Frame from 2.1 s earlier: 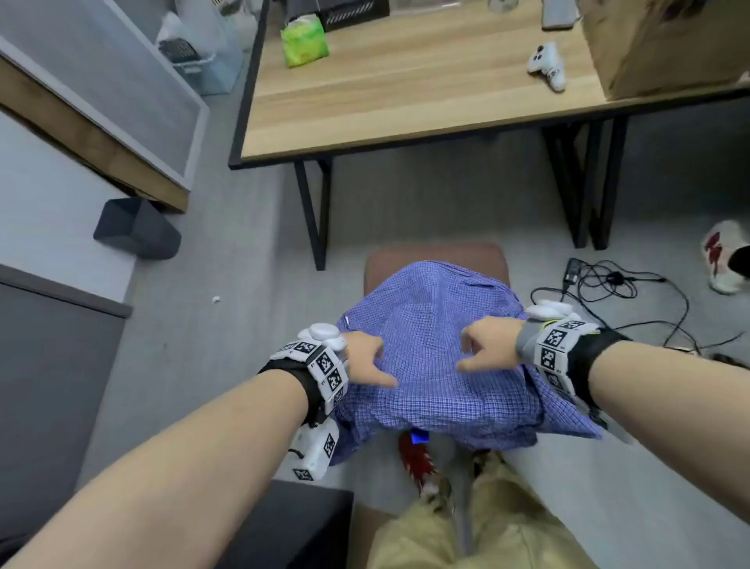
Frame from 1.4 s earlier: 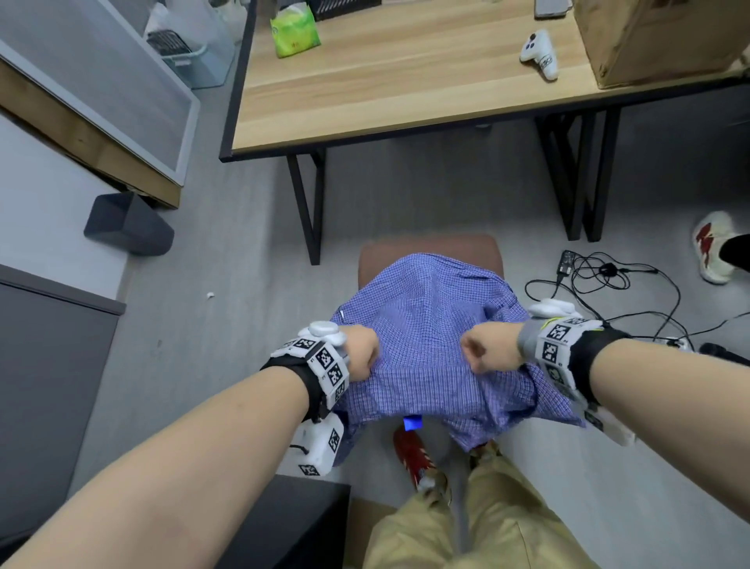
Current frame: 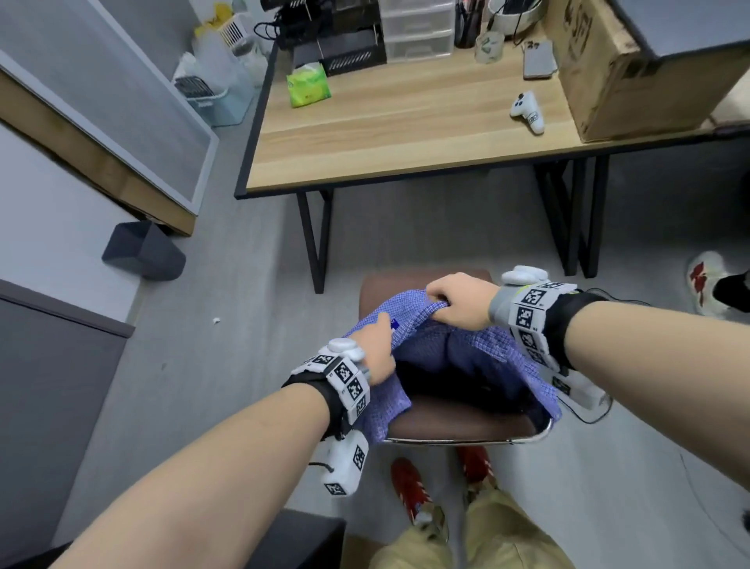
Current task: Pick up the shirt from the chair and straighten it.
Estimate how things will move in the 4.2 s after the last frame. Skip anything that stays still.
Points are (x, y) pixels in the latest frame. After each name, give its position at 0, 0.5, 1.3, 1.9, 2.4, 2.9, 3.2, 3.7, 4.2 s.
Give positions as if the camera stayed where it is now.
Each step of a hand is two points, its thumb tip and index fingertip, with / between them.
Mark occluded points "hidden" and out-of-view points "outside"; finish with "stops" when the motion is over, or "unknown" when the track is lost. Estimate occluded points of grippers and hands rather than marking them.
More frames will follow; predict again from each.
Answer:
blue checked shirt: (451, 350) (419, 273) (377, 130) hidden hidden (362, 139) (375, 168) (334, 109) (328, 153)
left hand: (384, 351)/(383, 335) (356, 229)/(345, 236) (390, 87)/(327, 22) unknown
right hand: (441, 312)/(451, 306) (453, 192)/(443, 185) outside unknown

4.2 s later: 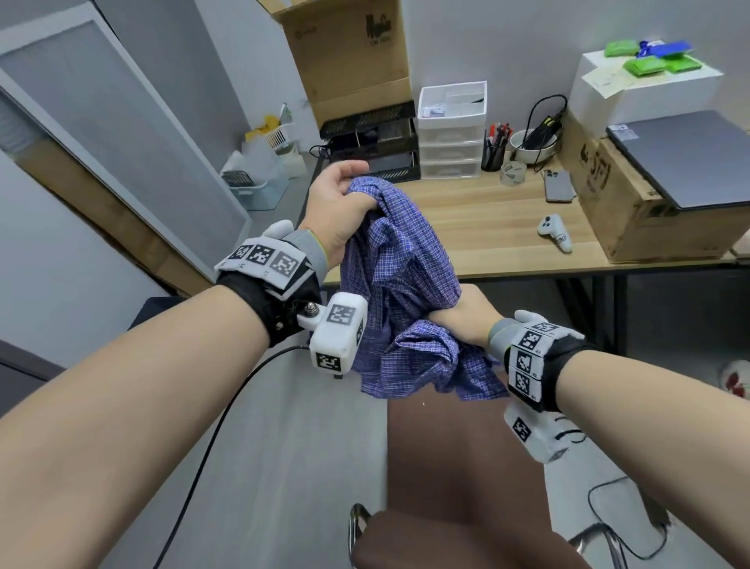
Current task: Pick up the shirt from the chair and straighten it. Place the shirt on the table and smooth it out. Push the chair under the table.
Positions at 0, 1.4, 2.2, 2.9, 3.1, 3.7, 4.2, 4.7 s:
blue checked shirt: (401, 293) (454, 235) (450, 232) stops
brown chair with chrome frame: (466, 490) (466, 490) (466, 490) (466, 490) (466, 490) (466, 490) (456, 454) (457, 447)
left hand: (371, 202)/(368, 175) (416, 268)/(416, 246) (416, 259)/(410, 241) (410, 271)/(411, 250) (407, 308)/(405, 286) (387, 482)/(370, 466) (393, 542)/(382, 551) (414, 515)/(388, 523)
right hand: (435, 319)/(455, 313) (471, 273)/(465, 242) (473, 257)/(457, 235) (483, 268)/(487, 255) (488, 309)/(493, 294) (519, 476)/(532, 460) (581, 545)/(595, 562) (574, 555)/(575, 560)

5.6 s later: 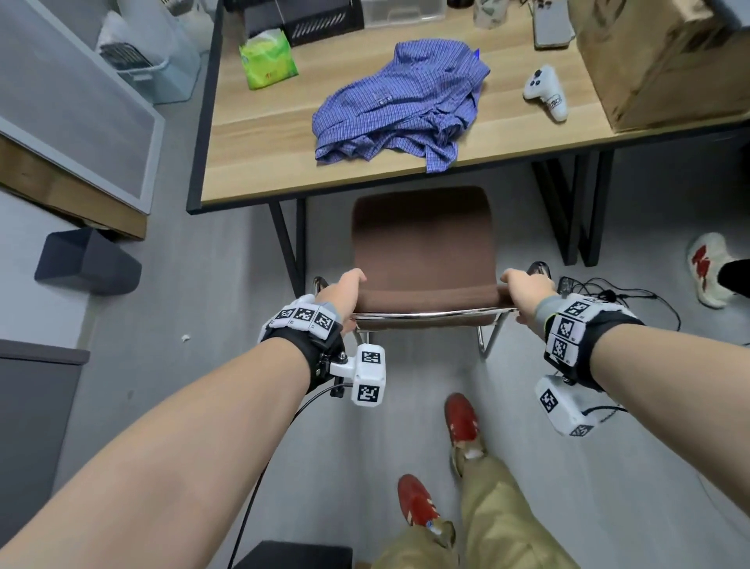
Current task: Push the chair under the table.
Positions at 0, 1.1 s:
brown chair with chrome frame: (424, 260) (425, 243)
left hand: (365, 276)/(360, 291) (380, 170)/(370, 196)
right hand: (501, 274)/(523, 290) (483, 148)/(498, 178)

